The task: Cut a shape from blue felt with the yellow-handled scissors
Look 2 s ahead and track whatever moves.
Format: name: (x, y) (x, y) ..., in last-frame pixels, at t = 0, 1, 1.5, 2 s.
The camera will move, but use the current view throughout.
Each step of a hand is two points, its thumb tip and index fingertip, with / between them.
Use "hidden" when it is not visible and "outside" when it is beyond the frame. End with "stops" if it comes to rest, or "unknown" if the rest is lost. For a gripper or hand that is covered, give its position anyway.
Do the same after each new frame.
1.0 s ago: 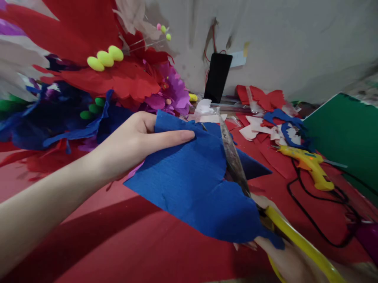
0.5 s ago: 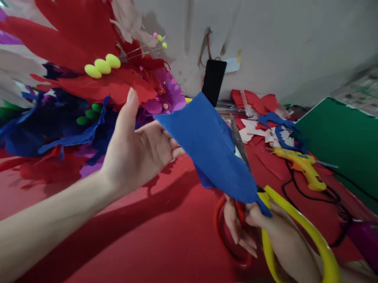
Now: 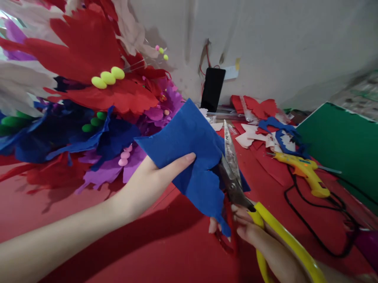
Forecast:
yellow-handled scissors: (239, 197) (235, 200) (232, 200) (235, 204)
left hand: (199, 153)/(196, 160) (195, 157)/(196, 165) (204, 162)/(200, 166) (205, 165)/(200, 166)
right hand: (226, 216)/(217, 224) (223, 228)/(213, 223) (218, 215)/(210, 224) (216, 223)/(216, 225)

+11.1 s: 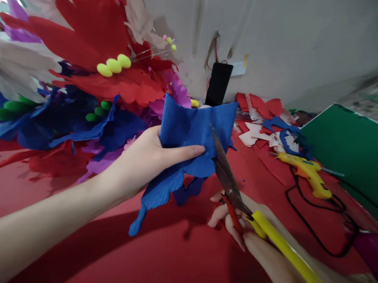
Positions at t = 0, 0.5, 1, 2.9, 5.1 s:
blue felt piece: (190, 143) (193, 146) (195, 150) (212, 179) (206, 170)
yellow-handled scissors: hidden (239, 202) (242, 204) hidden (247, 208)
left hand: (207, 150)/(197, 149) (211, 154)/(202, 155) (210, 161)/(203, 162) (217, 163)/(227, 155) (206, 158)/(216, 170)

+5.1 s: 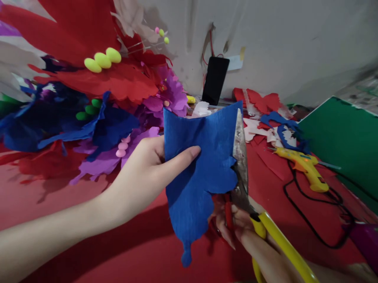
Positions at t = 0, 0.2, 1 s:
blue felt piece: (201, 167) (199, 167) (181, 134)
yellow-handled scissors: (245, 204) (244, 202) (241, 192)
left hand: (200, 155)/(211, 168) (200, 151)/(207, 161) (174, 124)/(187, 123)

